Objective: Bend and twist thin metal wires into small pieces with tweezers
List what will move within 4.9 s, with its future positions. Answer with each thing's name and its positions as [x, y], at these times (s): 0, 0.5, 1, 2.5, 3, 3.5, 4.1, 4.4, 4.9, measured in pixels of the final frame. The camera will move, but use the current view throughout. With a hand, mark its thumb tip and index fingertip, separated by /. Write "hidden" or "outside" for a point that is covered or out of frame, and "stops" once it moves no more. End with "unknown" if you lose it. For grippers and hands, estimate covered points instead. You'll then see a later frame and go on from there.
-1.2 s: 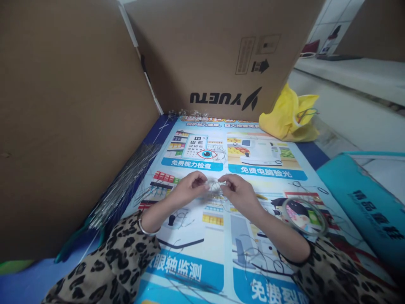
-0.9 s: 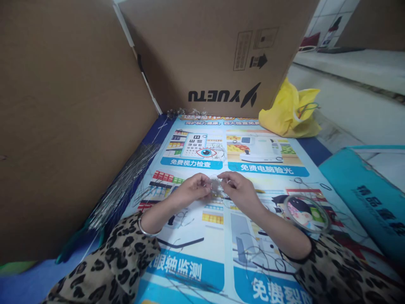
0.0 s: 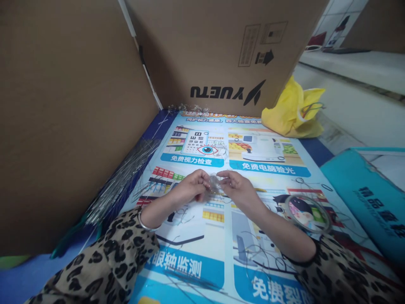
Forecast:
left hand: [207, 191]/[208, 181] [211, 186]/[209, 181] [203, 183]/[209, 174] [201, 181]/[208, 176] [203, 182]/[209, 176] [204, 183]/[209, 177] [207, 183]/[206, 179] [198, 187]/[203, 183] [203, 185]/[203, 184]
right hand: [222, 184]/[217, 176] [220, 189]/[213, 177] [215, 193]/[212, 177] [222, 195]/[213, 178] [215, 191]/[208, 174] [220, 189]/[210, 174] [220, 189]/[211, 175] stops

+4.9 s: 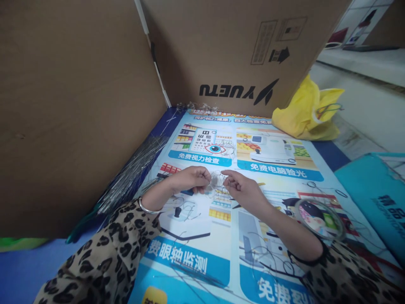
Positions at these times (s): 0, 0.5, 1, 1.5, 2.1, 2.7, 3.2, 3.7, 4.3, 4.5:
left hand: [211, 183]/[210, 182] [210, 181]/[212, 182] [205, 178]/[212, 179] [204, 177]/[210, 179] [209, 182]/[211, 179] [208, 176]/[212, 182] [209, 179]/[210, 182] [209, 180]/[205, 183] [212, 183]/[218, 179] [213, 183]/[218, 179]

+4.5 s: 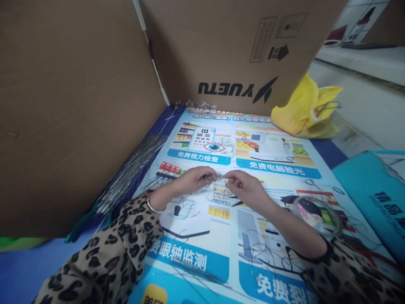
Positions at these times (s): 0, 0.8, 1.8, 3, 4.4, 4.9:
left hand: [213, 182]/[218, 178] [209, 182]/[215, 179] [206, 175]/[210, 176] [212, 175]/[216, 172] [216, 200]/[229, 183] [205, 191]/[214, 194]

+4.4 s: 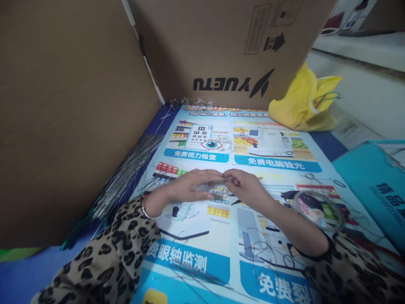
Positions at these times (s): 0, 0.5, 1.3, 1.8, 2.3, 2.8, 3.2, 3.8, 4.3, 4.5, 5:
small pliers with yellow handles: [246, 196] [246, 196] [246, 196] [246, 196] [246, 196] [246, 196] [246, 196] [246, 196] [248, 194] [247, 186] [257, 165]
looped silver wire ornament: [217, 186] [215, 187] [212, 185] [212, 185] [213, 182] [209, 183] [207, 184] [207, 190] stops
short thin wire piece: hidden hidden hidden hidden hidden hidden hidden hidden hidden [182, 177] [207, 156]
left hand: [214, 200]/[227, 181] [202, 191]/[212, 193] [205, 180]/[211, 177] [202, 178]/[207, 180] [209, 184]/[209, 173] [204, 179]/[208, 168] [206, 182]/[208, 170] [176, 196]/[177, 198] [174, 193]/[176, 194] [174, 182]/[180, 183] [205, 156]/[209, 160]
right hand: [227, 183]/[223, 178] [225, 185]/[219, 180] [225, 184]/[218, 180] [224, 184]/[219, 181] [224, 185]/[219, 180] [222, 185]/[217, 180] [232, 181]/[226, 175] [259, 197]/[249, 190] [260, 194]/[251, 189] [255, 187]/[247, 184] [253, 168]/[250, 167]

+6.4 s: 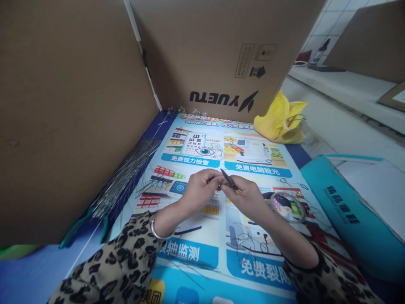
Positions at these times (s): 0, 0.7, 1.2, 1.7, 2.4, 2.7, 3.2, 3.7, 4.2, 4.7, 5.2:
small pliers with yellow handles: [233, 185] [237, 182] [229, 191] [230, 196] [231, 197] [230, 197] [231, 194] [232, 191] [232, 191] [229, 192] [227, 192]
short thin wire piece: [221, 182] [225, 180] [216, 166] [220, 170] [220, 170] [220, 170] [219, 171] [217, 172] stops
left hand: [222, 178]/[225, 183] [222, 177]/[226, 181] [209, 163]/[213, 164] [214, 174]/[219, 171] [212, 175]/[217, 172] [213, 176]/[218, 174] [215, 174]/[218, 171] [213, 172]/[212, 169] [213, 172]/[212, 168] [212, 174]/[216, 171] [211, 175]/[214, 173]
right hand: [223, 187]/[220, 188] [225, 184]/[225, 186] [223, 185]/[220, 197] [223, 190]/[221, 205] [224, 190]/[221, 204] [224, 190]/[221, 204] [222, 189]/[220, 201] [221, 189]/[222, 201] [223, 189]/[225, 201] [221, 187]/[221, 201] [218, 190]/[221, 201]

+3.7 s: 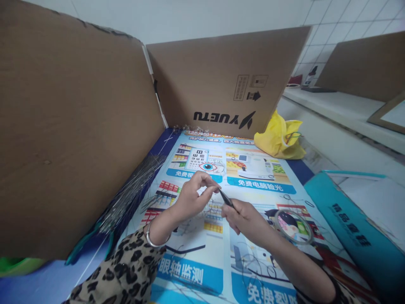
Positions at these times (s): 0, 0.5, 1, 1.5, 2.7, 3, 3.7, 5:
right hand: [222, 205]/[224, 218] [224, 205]/[226, 217] [222, 203]/[223, 218] [219, 206]/[223, 218] [220, 205]/[223, 219] [220, 204]/[224, 219] [221, 206]/[229, 215] [222, 204]/[231, 213]

